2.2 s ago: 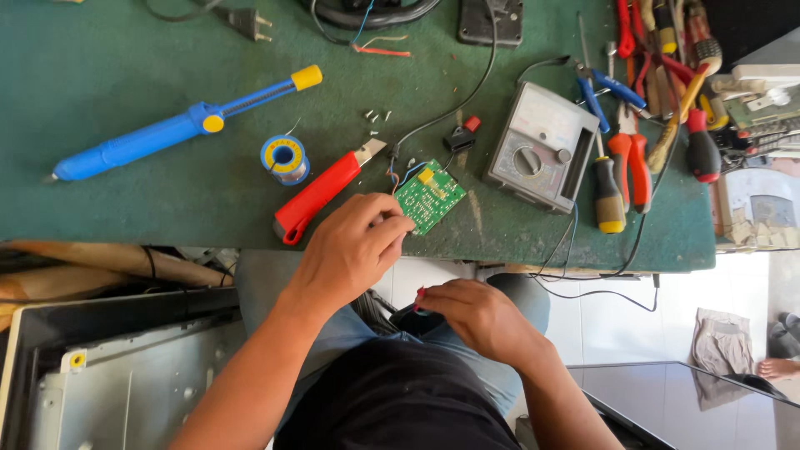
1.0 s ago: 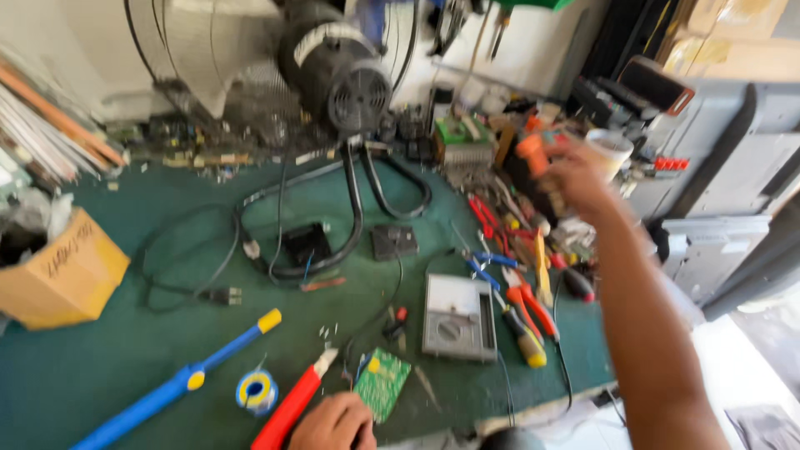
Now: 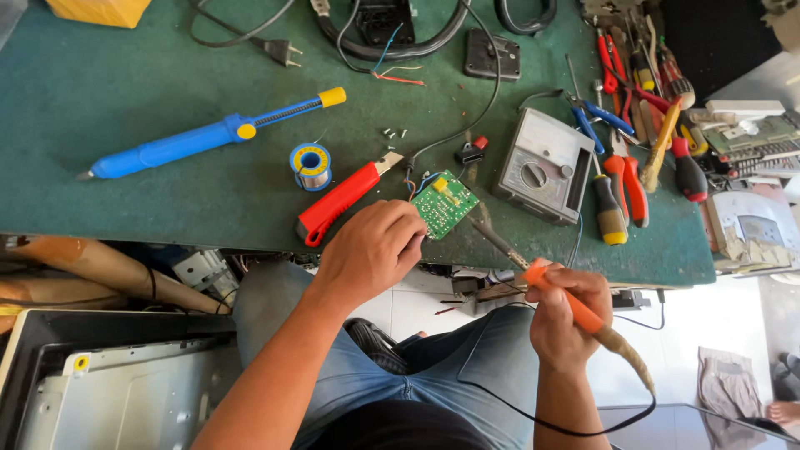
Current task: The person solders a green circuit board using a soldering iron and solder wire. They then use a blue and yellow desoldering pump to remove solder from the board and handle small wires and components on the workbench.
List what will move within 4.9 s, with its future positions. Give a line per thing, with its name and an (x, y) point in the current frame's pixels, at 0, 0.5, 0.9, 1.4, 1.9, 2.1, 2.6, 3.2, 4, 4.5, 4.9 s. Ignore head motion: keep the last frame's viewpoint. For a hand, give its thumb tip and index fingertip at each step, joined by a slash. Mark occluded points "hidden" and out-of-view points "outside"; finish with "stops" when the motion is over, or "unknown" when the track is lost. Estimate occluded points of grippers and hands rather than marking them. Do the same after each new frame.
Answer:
orange soldering iron: (550, 283) (531, 271) (525, 270) (524, 268) (524, 268) (525, 268) (525, 267) (526, 268) (525, 251) stops
right hand: (558, 290)/(552, 277) (522, 267)/(524, 261) (517, 263)/(520, 255) (517, 261)/(519, 254) (517, 261)/(521, 254) (518, 261)/(522, 254) (515, 259)/(519, 252) (519, 260)/(523, 254) (523, 244)/(523, 239) stops

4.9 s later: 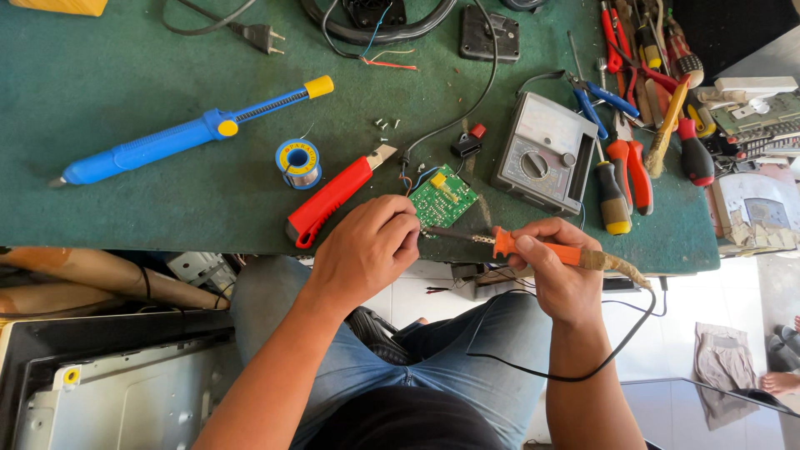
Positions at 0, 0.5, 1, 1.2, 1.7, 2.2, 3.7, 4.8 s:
orange soldering iron: (522, 246) (527, 249) (559, 251) (539, 232) (556, 276) (578, 308) (518, 311) (521, 282)
blue and yellow solder wire spool: (298, 162) (298, 162) (298, 162) (298, 162) (298, 162) (298, 162) (438, 346) (366, 237)
blue and yellow desoldering pump: (200, 130) (200, 130) (200, 130) (200, 130) (200, 130) (195, 123) (248, 144) (248, 144)
left hand: (405, 222)/(411, 227) (400, 218)/(405, 219) (397, 202)/(407, 187) (388, 208)/(400, 196) (307, 160)/(310, 134) (226, 130)/(223, 96) (475, 361)/(460, 325) (395, 221)/(378, 225)
right hand: (520, 241)/(519, 235) (528, 238)/(523, 236) (580, 248)/(563, 241) (566, 230)/(546, 223) (579, 281)/(568, 274) (605, 313)/(590, 306) (473, 337)/(515, 326) (521, 286)/(529, 279)

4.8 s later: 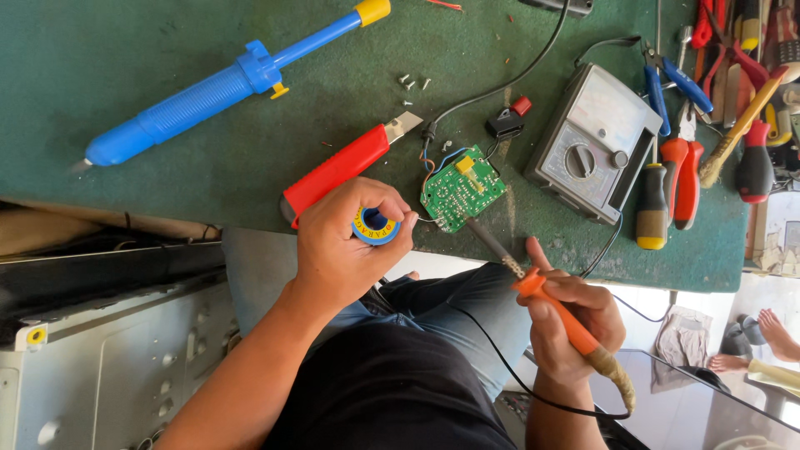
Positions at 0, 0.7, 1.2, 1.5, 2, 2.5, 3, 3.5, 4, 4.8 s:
right hand: (541, 303)/(551, 295) (528, 303)/(535, 293) stops

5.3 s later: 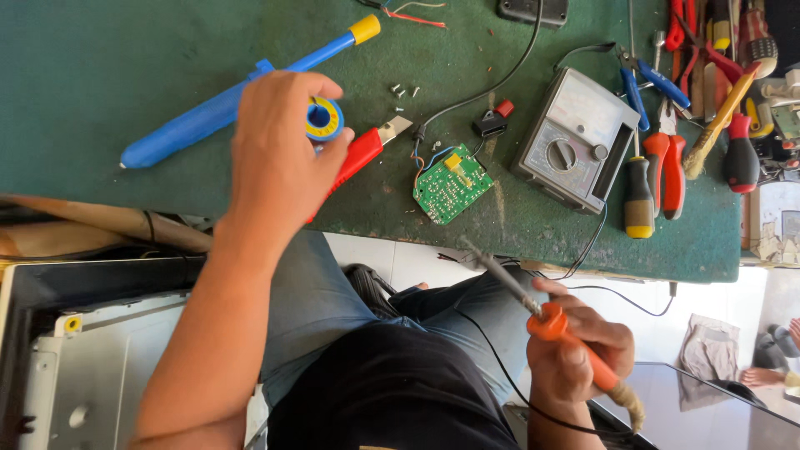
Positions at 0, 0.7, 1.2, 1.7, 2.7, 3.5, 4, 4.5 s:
orange soldering iron: (558, 334) (558, 306) (592, 328) (640, 360) (558, 276) (535, 264) (529, 264) (528, 264)
blue and yellow solder wire spool: (321, 120) (312, 106) stops
blue and yellow desoldering pump: (244, 98) (218, 67) (347, 284) (425, 362) (315, 205) (355, 167) (367, 171) (375, 175)
left hand: (345, 132)/(329, 96) (225, 97)/(195, 38) (370, 338)/(368, 258) (461, 436)/(433, 350) (301, 239)/(348, 161) (355, 217)/(381, 124) (383, 222)/(392, 132) (391, 228)/(399, 136)
right hand: (562, 338)/(561, 326) (577, 298)/(562, 320) (602, 334)/(604, 333) (675, 417)/(655, 363) (562, 274)/(564, 270) (535, 256)/(535, 260) (527, 258)/(531, 261) (527, 258)/(531, 260)

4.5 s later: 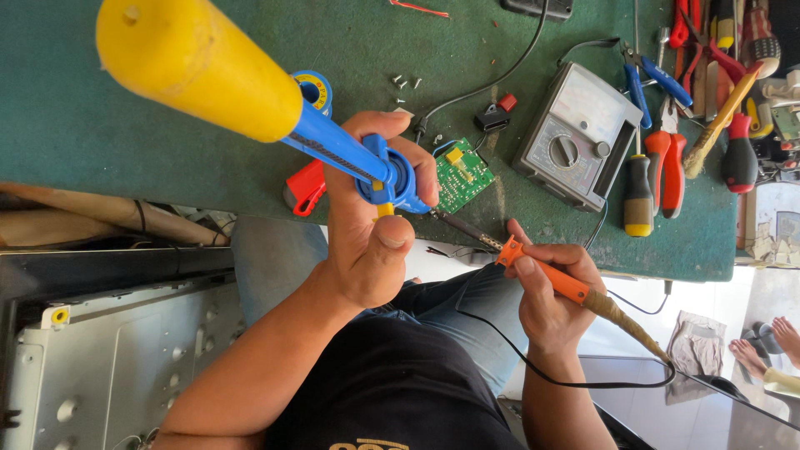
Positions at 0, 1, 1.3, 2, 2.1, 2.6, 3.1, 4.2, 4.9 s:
orange soldering iron: (528, 262) (528, 262) (527, 261) (630, 297) (585, 310) (630, 277) (538, 274) (529, 262) (531, 260)
blue and yellow desoldering pump: (379, 171) (389, 170) (396, 178) (422, 320) (450, 334) (406, 250) (414, 163) (403, 158) (389, 158)
left hand: (396, 228)/(402, 131) (405, 229)/(411, 133) (418, 233)/(417, 137) (450, 387)/(418, 306) (471, 406)/(445, 313) (426, 285)/(409, 247) (422, 196)/(404, 163) (436, 185)/(395, 142) (394, 211)/(409, 119)
right hand: (527, 257)/(530, 259) (526, 255)/(526, 258) (521, 254)/(524, 255) (668, 323)/(644, 303) (627, 333)/(600, 309) (634, 280)/(638, 281) (540, 267)/(541, 268) (527, 260)/(531, 256) (532, 251)/(530, 258)

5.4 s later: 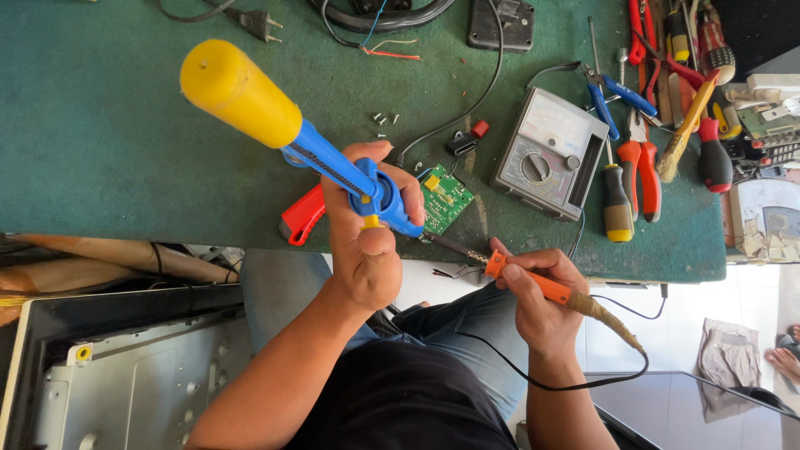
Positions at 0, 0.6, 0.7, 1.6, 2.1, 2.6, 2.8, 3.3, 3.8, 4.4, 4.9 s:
orange soldering iron: (514, 273) (552, 283) (576, 284) (622, 290) (508, 285) stops
blue and yellow desoldering pump: (368, 189) (346, 230) (290, 212) (434, 318) (296, 198) (349, 200) (361, 199) (367, 196) (370, 193) (374, 192) (379, 192)
left hand: (370, 240)/(386, 155) (367, 265)/(364, 185) (324, 261)/(320, 170) (449, 368)/(445, 298) (324, 254)/(331, 168) (377, 247)/(373, 158) (391, 249)/(382, 157) (396, 242)/(386, 154) (397, 241)/(390, 155) (402, 239)/(394, 154) (407, 238)/(401, 154)
right hand: (512, 264)/(513, 271) (552, 274)/(554, 279) (581, 281)/(579, 281) (639, 298)/(632, 289) (511, 282)/(510, 279) stops

